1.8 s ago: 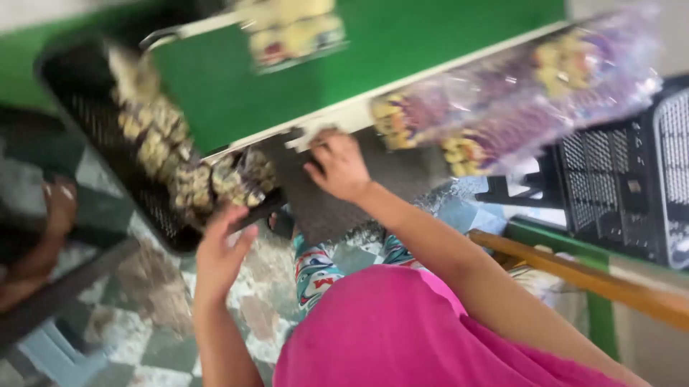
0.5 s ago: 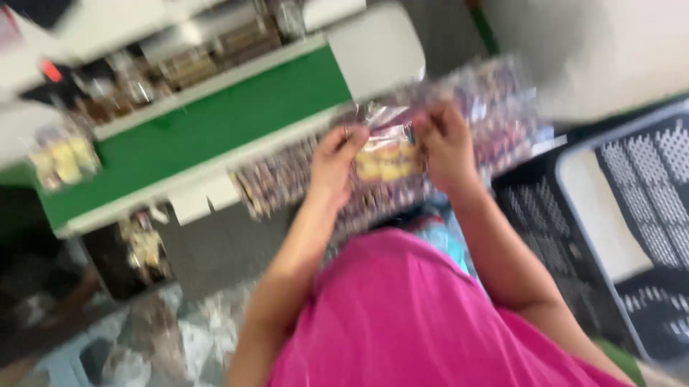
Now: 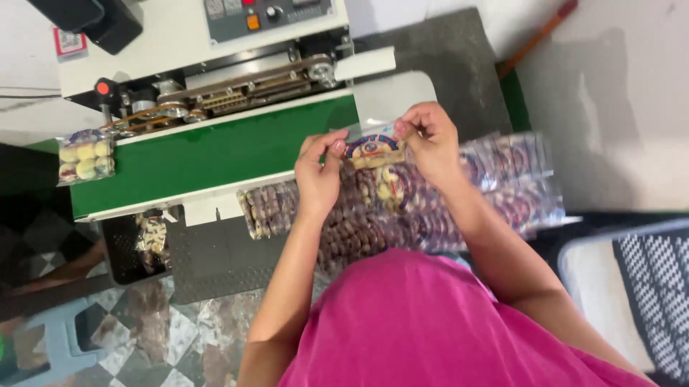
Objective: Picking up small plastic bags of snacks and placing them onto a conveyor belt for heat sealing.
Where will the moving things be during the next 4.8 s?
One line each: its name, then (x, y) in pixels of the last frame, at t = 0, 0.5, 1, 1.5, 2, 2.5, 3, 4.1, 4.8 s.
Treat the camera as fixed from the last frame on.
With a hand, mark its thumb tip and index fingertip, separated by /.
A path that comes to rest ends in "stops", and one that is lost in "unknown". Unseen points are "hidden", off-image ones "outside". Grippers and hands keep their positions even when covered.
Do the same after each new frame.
clear bag of yellow snacks: (374, 147) (359, 100) (363, 74) (319, 89) stops
clear bag of yellow snacks: (390, 188) (390, 188) (390, 188) (390, 188) (392, 184) (388, 136) (371, 111) (329, 101) (329, 101)
left hand: (340, 142)/(345, 133) (340, 126)/(336, 117) (339, 88)/(327, 91) (301, 164)/(289, 155) (393, 179)/(397, 168) (355, 124)/(337, 138) (344, 115)/(343, 108) (262, 141)/(292, 159) (392, 171)/(387, 157)
right hand: (394, 124)/(402, 116) (382, 113)/(380, 99) (396, 61)/(394, 65) (382, 108)/(388, 111) (393, 175)/(397, 173) (418, 116)/(428, 119) (392, 98)/(390, 95) (407, 175)/(407, 160) (410, 165)/(412, 164)

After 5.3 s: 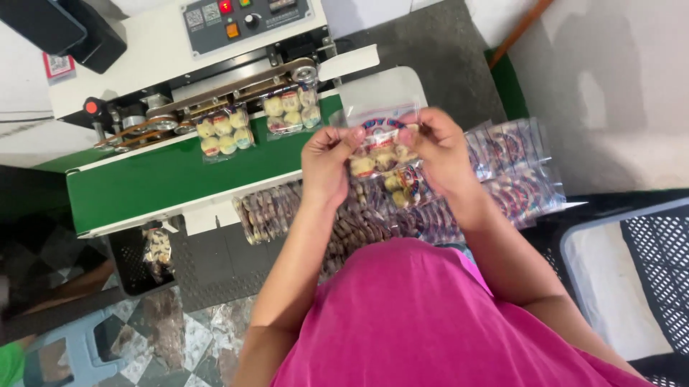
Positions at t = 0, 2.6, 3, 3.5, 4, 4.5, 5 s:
clear bag of yellow snacks: (381, 144) (229, 109) stops
clear bag of yellow snacks: hidden hidden (287, 204) (258, 147) (292, 61) (325, 63) (287, 88)
left hand: (363, 131)/(353, 135) (615, 267)/(630, 251) (346, 157)/(343, 145) (305, 131)/(288, 148) (317, 123)/(312, 110) (313, 93)/(302, 94) (295, 134)/(289, 133)
right hand: (399, 135)/(402, 122) (581, 190)/(594, 177) (373, 157)/(384, 136) (361, 113)/(371, 110) (365, 110)/(359, 101) (370, 52)/(369, 58) (387, 108)/(394, 111)

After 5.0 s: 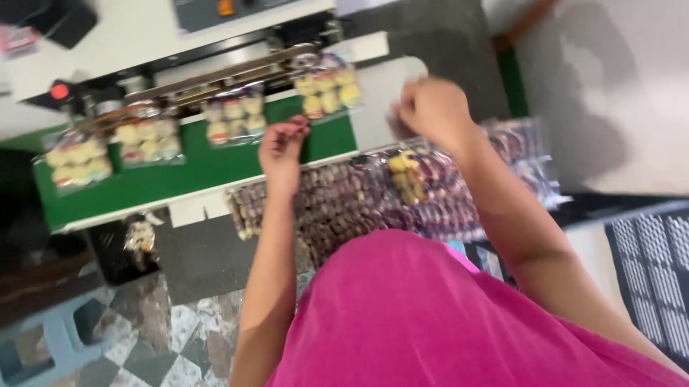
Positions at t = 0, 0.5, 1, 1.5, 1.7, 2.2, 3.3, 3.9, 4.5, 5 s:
clear bag of yellow snacks: (415, 175) (408, 182) (397, 159) (375, 123) (375, 108) (340, 78) (257, 115) stops
clear bag of yellow snacks: hidden hidden hidden (418, 176) (418, 176) (418, 176) (427, 178) (403, 148) (377, 93) (343, 74)
left hand: (302, 129)/(296, 129) (408, 181)/(411, 169) (372, 139)/(356, 146) (350, 125)/(347, 113) (345, 96)/(339, 99) (310, 121)/(306, 119) (421, 193)/(420, 160) (372, 120)/(353, 130) (345, 85)/(336, 88) (306, 122)/(303, 121)
right hand: (400, 106)/(408, 109) (415, 178)/(417, 175) (429, 130)/(439, 135) (400, 117)/(400, 108) (402, 80)/(404, 83) (359, 40)/(368, 44) (432, 194)/(434, 187) (424, 117)/(440, 118) (400, 73)/(405, 74) (358, 39)/(368, 41)

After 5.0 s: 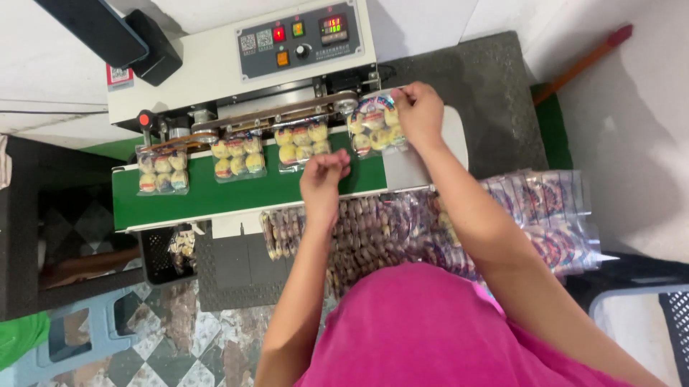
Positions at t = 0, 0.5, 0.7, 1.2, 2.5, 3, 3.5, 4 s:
clear bag of yellow snacks: (376, 125) (225, 157) stops
clear bag of yellow snacks: (445, 215) (445, 215) (462, 218) (466, 226) (397, 200) (396, 142) (365, 119) (296, 143)
left hand: (339, 163)/(336, 162) (382, 245)/(378, 224) (419, 242)/(419, 224) (438, 243)/(440, 231) (371, 182)/(377, 174) (372, 125)/(362, 126) (336, 164)/(327, 161) (363, 244)/(357, 230)
right hand: (395, 92)/(403, 94) (493, 230)/(511, 219) (488, 235)/(505, 229) (475, 242)/(501, 230) (423, 195)/(426, 177) (424, 123)/(425, 127) (388, 92)/(396, 96) (501, 228)/(527, 217)

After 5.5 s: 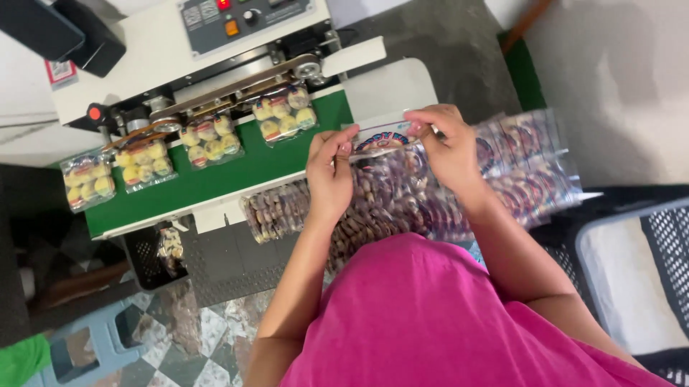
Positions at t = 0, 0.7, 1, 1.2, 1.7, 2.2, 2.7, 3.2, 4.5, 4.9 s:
clear bag of yellow snacks: (382, 140) (362, 84) (335, 86) (202, 144) stops
clear bag of yellow snacks: hidden hidden (464, 132) (466, 141) (470, 159) (468, 187) (390, 147) (359, 108) (291, 125) (291, 125)
bunch of clear snack bags: hidden hidden hidden hidden hidden hidden (355, 225) (355, 225) (332, 255) (326, 258)
left hand: (344, 142)/(355, 128) (329, 80)/(315, 82) (307, 124)/(302, 123) (312, 171)/(310, 170) (366, 180)/(365, 176) (439, 164)/(433, 155) (354, 134)/(354, 134) (339, 110)/(335, 110) (328, 285)/(305, 254) (337, 281)/(314, 255)
right hand: (412, 123)/(408, 116) (388, 46)/(389, 51) (352, 44)/(357, 51) (388, 55)/(391, 55) (491, 167)/(501, 161) (477, 154)/(491, 148) (416, 129)/(425, 126) (388, 100)/(394, 96) (344, 265)/(344, 243) (312, 283)/(338, 252)

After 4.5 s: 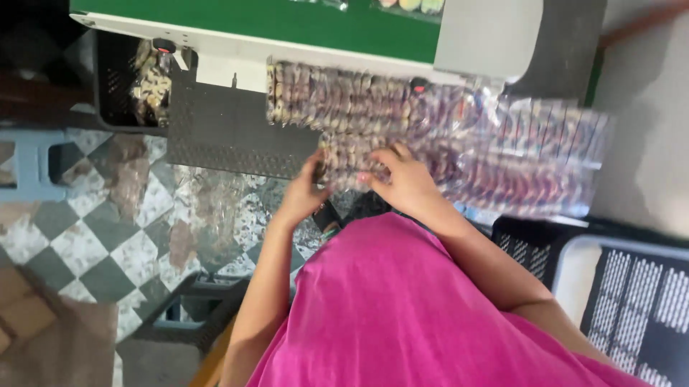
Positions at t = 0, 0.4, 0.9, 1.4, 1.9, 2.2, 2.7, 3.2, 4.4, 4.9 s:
bunch of clear snack bags: (350, 163) (338, 166) (345, 174) (484, 130) (520, 121) (545, 119) (565, 96) stops
clear bag of yellow snacks: hidden hidden hidden hidden hidden hidden (504, 119) (491, 34) outside outside
left hand: (330, 193)/(319, 152) (335, 195)/(322, 160) (337, 204)/(311, 157) (472, 176)/(460, 115) (502, 100)/(517, 75) (506, 97)/(506, 90) (515, 100)/(511, 90) outside outside outside
right hand: (367, 174)/(375, 153) (325, 179)/(361, 161) (339, 167)/(348, 175) (500, 122)/(511, 136) (557, 108)/(567, 114) (594, 114)/(624, 112) (509, 164)/(546, 100) (533, 20)/(536, 26) outside (495, 48)/(511, 53)

